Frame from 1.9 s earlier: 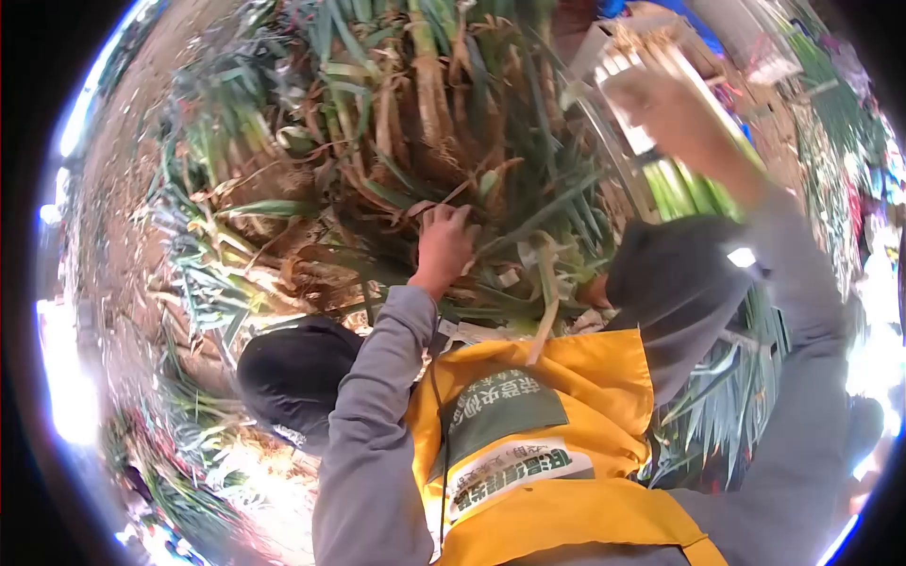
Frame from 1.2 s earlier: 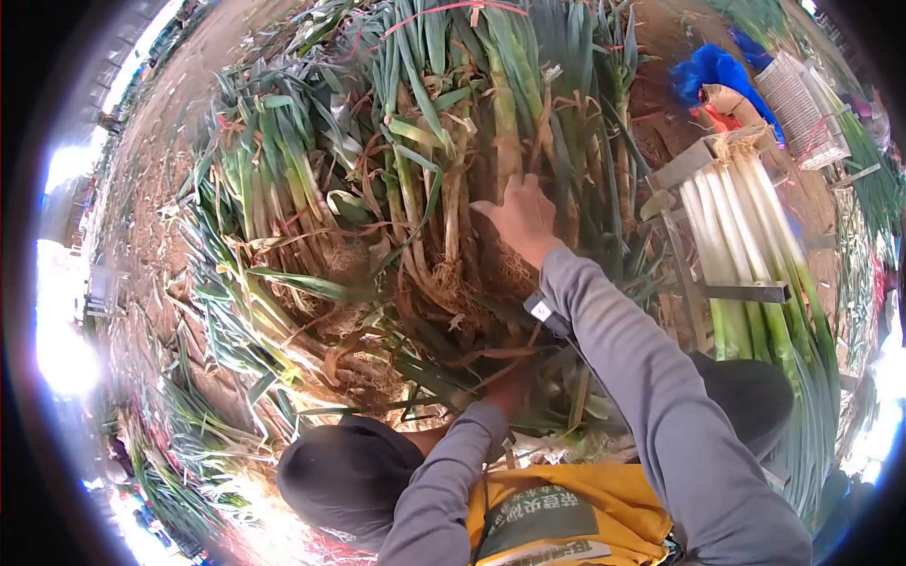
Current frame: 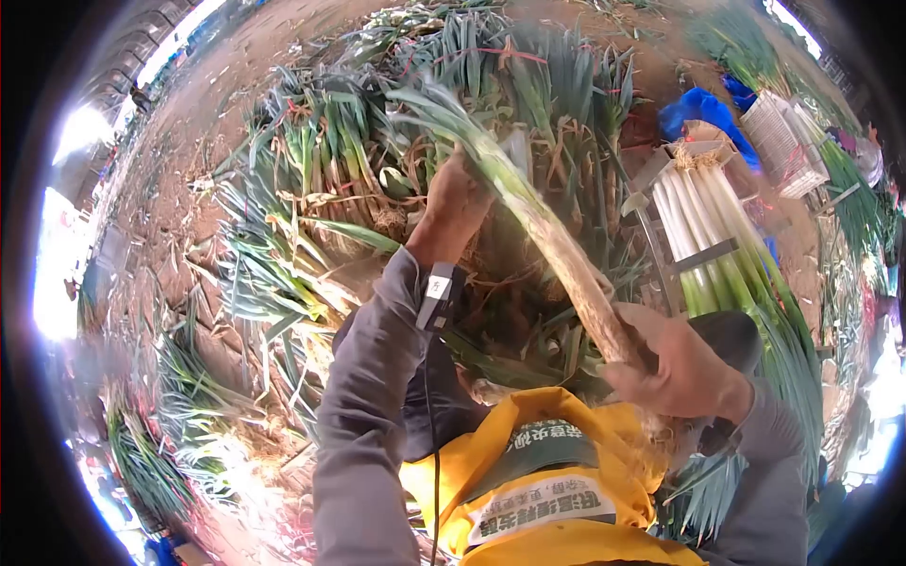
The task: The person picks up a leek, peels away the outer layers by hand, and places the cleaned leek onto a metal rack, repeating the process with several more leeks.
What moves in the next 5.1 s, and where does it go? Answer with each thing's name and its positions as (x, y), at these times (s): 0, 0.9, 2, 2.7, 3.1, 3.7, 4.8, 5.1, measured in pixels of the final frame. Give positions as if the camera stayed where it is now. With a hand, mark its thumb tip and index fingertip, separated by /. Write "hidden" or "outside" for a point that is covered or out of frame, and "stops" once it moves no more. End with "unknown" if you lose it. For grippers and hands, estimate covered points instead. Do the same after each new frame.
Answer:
leek with a long white stalk: (524, 201) (476, 157) (411, 178) (395, 172) (404, 162) (424, 149) (367, 169) (365, 184)
left hand: (463, 136)/(492, 140) (417, 97)/(458, 92) (346, 104)/(360, 102) (357, 130)/(362, 122) (359, 123)/(367, 118) (393, 123)/(400, 103) (303, 133)/(343, 122) (307, 146)/(329, 144)
right hand: (610, 365)/(607, 320) (479, 123)/(461, 130) (493, 244)/(489, 233) (457, 241)/(465, 205) (462, 201)/(461, 193) (478, 189)/(474, 208) (495, 254)/(505, 263) (569, 313)/(576, 308)

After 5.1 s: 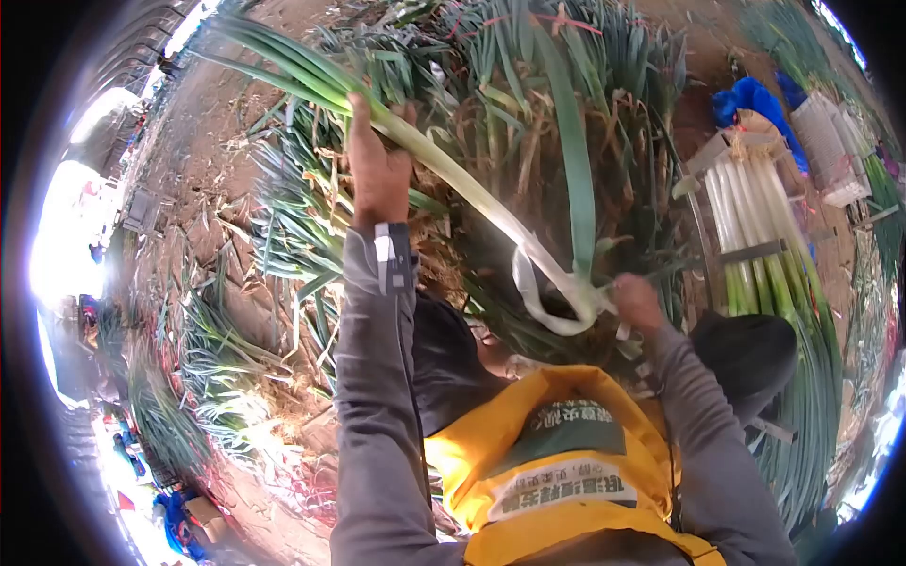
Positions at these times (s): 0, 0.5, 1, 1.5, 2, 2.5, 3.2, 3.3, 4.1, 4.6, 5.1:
leek with a long white stalk: (413, 143) (420, 133) (434, 135) (476, 120) (461, 118) (423, 131) (418, 128) (404, 130) (364, 150) (372, 186) (370, 157)
left hand: (353, 99)/(376, 99) (374, 100)/(376, 95) (400, 98)/(387, 97) (451, 83)/(437, 66) (407, 80)/(428, 72) (384, 87)/(365, 78) (395, 93)/(386, 95) (385, 96)/(388, 100) (294, 121)/(316, 109) (302, 162)/(321, 161) (314, 143)/(316, 153)
right hand: (613, 293)/(620, 288) (513, 209)/(515, 187) (511, 226)/(511, 216) (530, 174)/(534, 152) (515, 156)/(517, 157) (620, 173)/(612, 170) (513, 224)/(528, 209) (499, 218)/(514, 210) (577, 246)/(580, 218) (551, 296)/(557, 293) (710, 270)/(703, 257)

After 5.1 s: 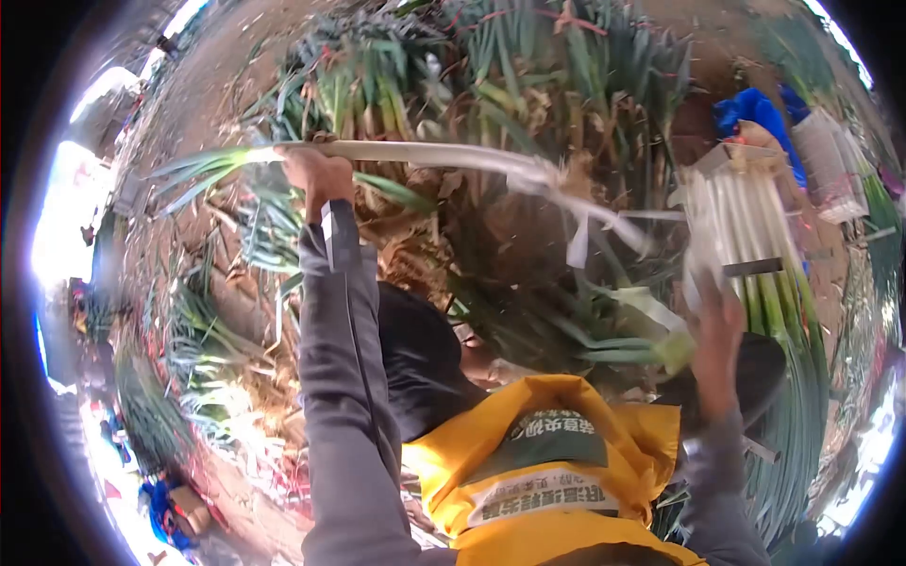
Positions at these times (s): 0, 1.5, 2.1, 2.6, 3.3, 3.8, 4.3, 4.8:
leek with a long white stalk: (357, 151) (365, 145) (353, 129) (367, 113) (380, 112) (373, 127) (356, 140) (344, 155)
left hand: (300, 136)/(302, 145) (322, 119)/(301, 125) (315, 103)/(296, 99) (334, 86)/(327, 94) (345, 83)/(353, 81) (318, 87)/(342, 83) (278, 91)/(310, 63) (259, 119)/(293, 87)
right hand: (704, 289)/(697, 275) (710, 240)/(689, 231) (485, 242)/(481, 217) (499, 299)/(503, 290) (486, 209)/(486, 195) (558, 189)/(551, 190) (579, 328)/(582, 317) (514, 261)/(507, 258)

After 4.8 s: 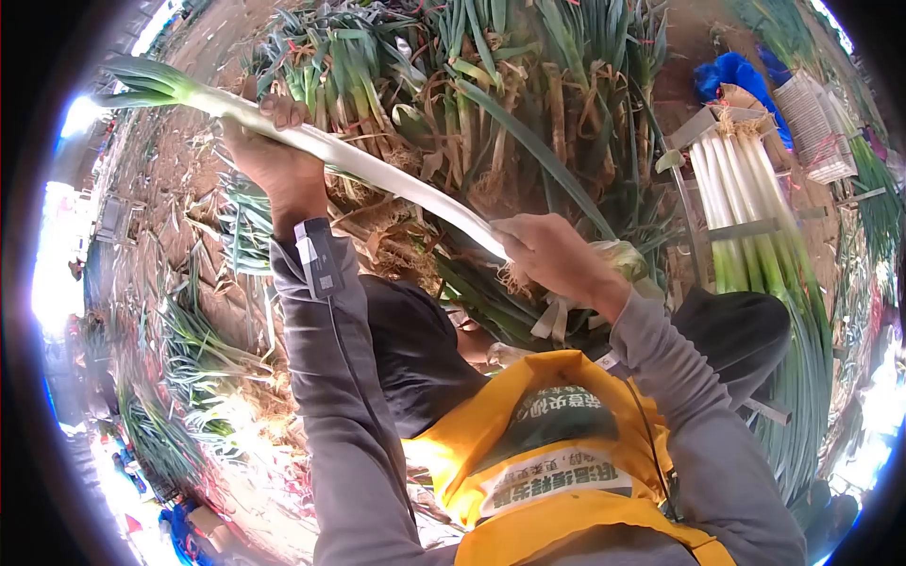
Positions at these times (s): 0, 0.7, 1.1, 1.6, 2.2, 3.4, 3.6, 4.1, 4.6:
leek with a long white stalk: (314, 143) (322, 142) (318, 144) (320, 154) (313, 167) hidden (865, 215) (803, 267) (786, 241)
left hand: (223, 117)/(257, 81) (223, 114)/(258, 82) (231, 110)/(261, 80) (227, 131)/(253, 110) (231, 172)/(260, 160) (520, 78)/(530, 85) (549, 90)/(556, 97) (585, 115)/(588, 122) (581, 92)/(589, 101)
right hand: (505, 237)/(497, 235) (508, 239)/(503, 225) (510, 230)/(509, 223) (560, 239)/(549, 208) (670, 338)/(658, 331) unknown

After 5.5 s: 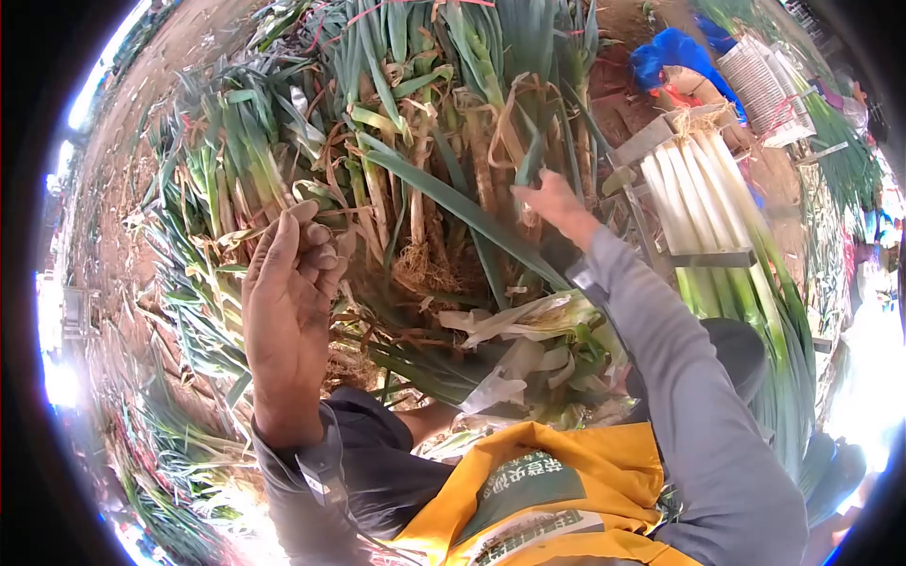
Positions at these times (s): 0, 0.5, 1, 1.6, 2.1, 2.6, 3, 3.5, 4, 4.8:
leek with broad fanned leaves: (527, 141) (442, 192) (377, 263) (331, 303) (275, 299) (296, 309) (305, 293) (271, 299) (330, 332) (251, 300)
left hand: (281, 225)/(309, 208) (321, 203)/(346, 197) (265, 179)/(320, 149) (199, 228)/(279, 179) (136, 249)/(191, 197) (142, 259)/(183, 181) (197, 231)/(201, 190) (173, 250)/(181, 213) (236, 259)/(268, 204) (165, 246)/(163, 221)
right hand: (514, 190)/(525, 186) (481, 369)/(470, 341) (530, 412)/(531, 379) (315, 316)/(320, 265) (482, 369)/(481, 337) (332, 339)/(305, 283) (346, 307)/(345, 270) (506, 388)/(499, 367) (304, 314)/(313, 271) (532, 389)/(529, 376)

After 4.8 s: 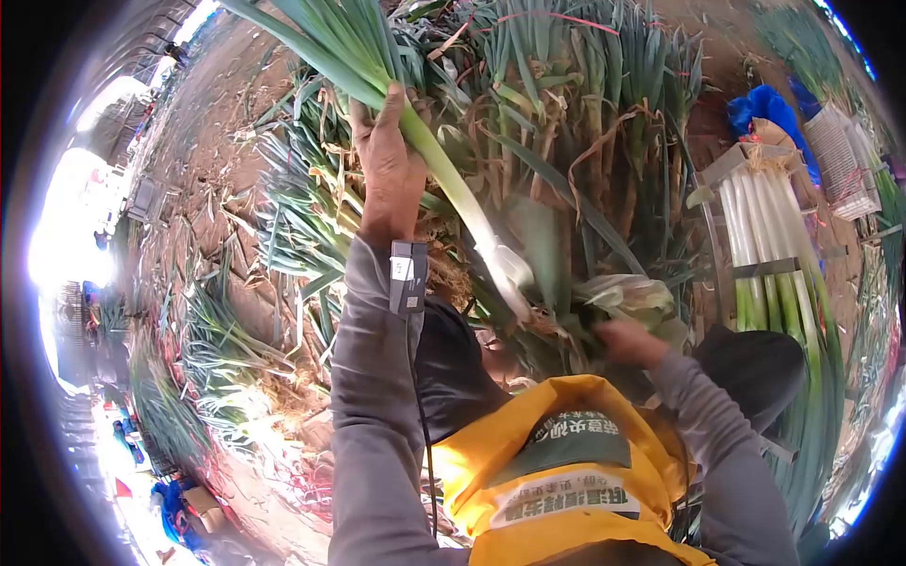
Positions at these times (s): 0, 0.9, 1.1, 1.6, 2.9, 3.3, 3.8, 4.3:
leek with broad fanned leaves: (432, 153) (418, 154) (441, 147) (458, 139) (483, 150) (429, 151) (399, 163) (406, 198)
left hand: (390, 85)/(384, 75) (317, 95)/(352, 78) (333, 83)/(363, 71) (381, 71)/(399, 64) (423, 69)/(412, 59) (340, 72)/(353, 75) (335, 125)/(313, 113) (316, 164)/(324, 157)
right hand: (597, 350)/(597, 338) (598, 349)/(593, 349) (566, 264)/(568, 241) (521, 217)/(525, 205) (550, 253)/(543, 239) (562, 281)/(560, 272) (562, 258)/(575, 222) (634, 385)/(634, 368)

